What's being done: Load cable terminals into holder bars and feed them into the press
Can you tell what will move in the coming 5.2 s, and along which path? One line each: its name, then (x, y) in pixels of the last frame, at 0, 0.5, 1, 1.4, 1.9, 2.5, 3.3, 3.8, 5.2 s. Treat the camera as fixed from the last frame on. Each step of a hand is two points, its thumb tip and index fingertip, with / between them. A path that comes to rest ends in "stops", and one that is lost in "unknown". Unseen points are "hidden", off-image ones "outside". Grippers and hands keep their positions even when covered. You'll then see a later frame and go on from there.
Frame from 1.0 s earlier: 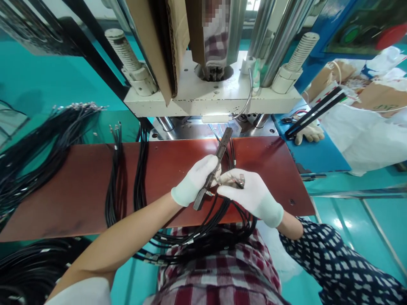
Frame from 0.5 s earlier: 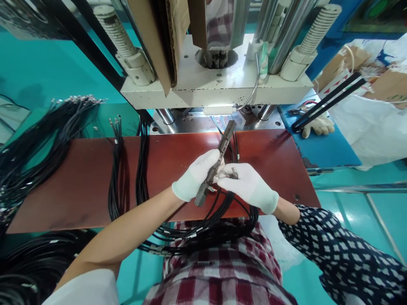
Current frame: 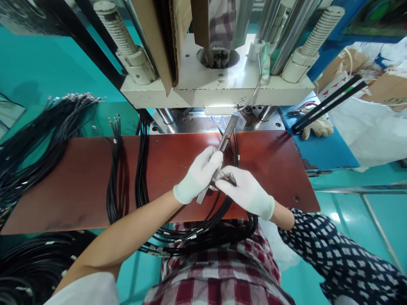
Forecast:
dark metal holder bar: (218, 159) (218, 163) (218, 160) (216, 162) (215, 163) (221, 168) (219, 168) (209, 166) (216, 168)
bunch of black cables with bare terminals: (249, 220) (250, 216) (247, 217) (255, 209) (253, 212) (246, 211) (251, 211) (238, 226) (245, 215)
left hand: (223, 152)/(218, 166) (223, 153)/(221, 172) (225, 156)/(218, 168) (222, 151)/(219, 169) (221, 151)/(218, 168) (229, 162)/(221, 174) (227, 158)/(223, 172) (214, 150)/(212, 172) (226, 159)/(224, 175)
right hand: (219, 179)/(222, 184) (222, 176)/(225, 188) (218, 175)/(227, 186) (241, 191)/(240, 168) (237, 181)/(233, 180) (222, 179)/(230, 184) (276, 149)/(246, 162) (281, 173)/(270, 181) (246, 164)/(234, 177)

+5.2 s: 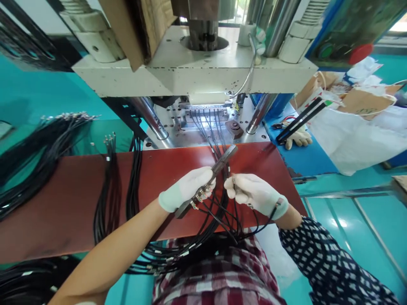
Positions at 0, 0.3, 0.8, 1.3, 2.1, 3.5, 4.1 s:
dark metal holder bar: (206, 180) (209, 182) (212, 186) (207, 185) (197, 176) stops
bunch of black cables with bare terminals: (233, 225) (234, 222) (237, 220) (231, 224) (233, 216) (229, 214) (230, 213)
left hand: (214, 172)/(213, 187) (216, 174)/(214, 188) (219, 179)/(214, 190) (213, 177)/(212, 190) (205, 167)/(205, 178) (208, 172)/(202, 182) (205, 172)/(208, 179)
right hand: (233, 176)/(223, 188) (216, 182)/(225, 196) (242, 169)/(237, 174) (300, 219)/(287, 209) (233, 158)/(227, 168) (212, 172)/(221, 183) (254, 171)/(240, 179)

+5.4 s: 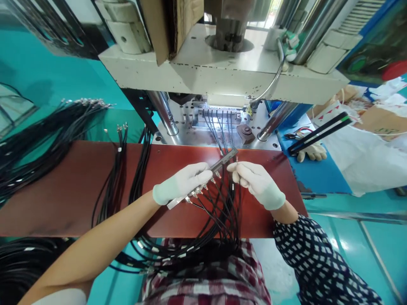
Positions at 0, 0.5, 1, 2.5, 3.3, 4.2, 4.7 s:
dark metal holder bar: (203, 179) (195, 179) (186, 180) (155, 184) (138, 186) (129, 190) (136, 187)
bunch of black cables with bare terminals: (225, 219) (215, 213) (205, 212) (179, 219) (172, 219) (163, 234) (171, 217)
right hand: (235, 166)/(227, 171) (221, 174)/(226, 185) (226, 176)/(223, 175) (208, 193)/(211, 191) (204, 196)/(208, 199) (194, 203)/(198, 208) (210, 189)/(212, 189)

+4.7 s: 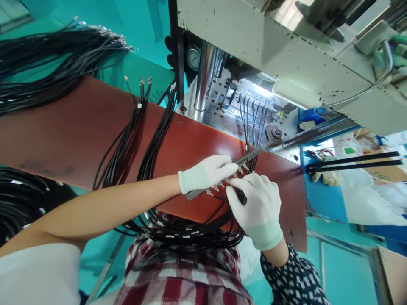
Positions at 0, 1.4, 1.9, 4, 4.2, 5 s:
dark metal holder bar: (225, 173) (236, 178) (290, 193) (254, 174) stops
dark metal holder bar: (256, 100) (256, 100) hidden hidden (236, 135) (234, 141)
bunch of black cables with bare terminals: (231, 213) (257, 226) (277, 231) (259, 211) stops
bunch of black cables with molded ends: (252, 146) (252, 146) (252, 146) (237, 237) (199, 166) outside
bunch of black cables with molded ends: (156, 140) (156, 140) (156, 140) (156, 140) (128, 168) outside
left hand: (239, 166)/(227, 175) (248, 170)/(233, 177) (261, 131)/(254, 136) (279, 205)/(251, 217) (186, 110)/(179, 113) unknown
right hand: (232, 183)/(233, 183) (275, 170)/(267, 160) (300, 202)/(293, 195) unknown

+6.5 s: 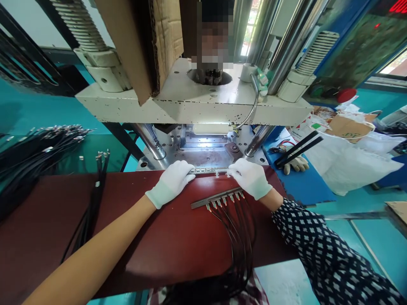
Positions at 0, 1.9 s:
right hand: (231, 169)/(230, 172) (248, 196)/(248, 195)

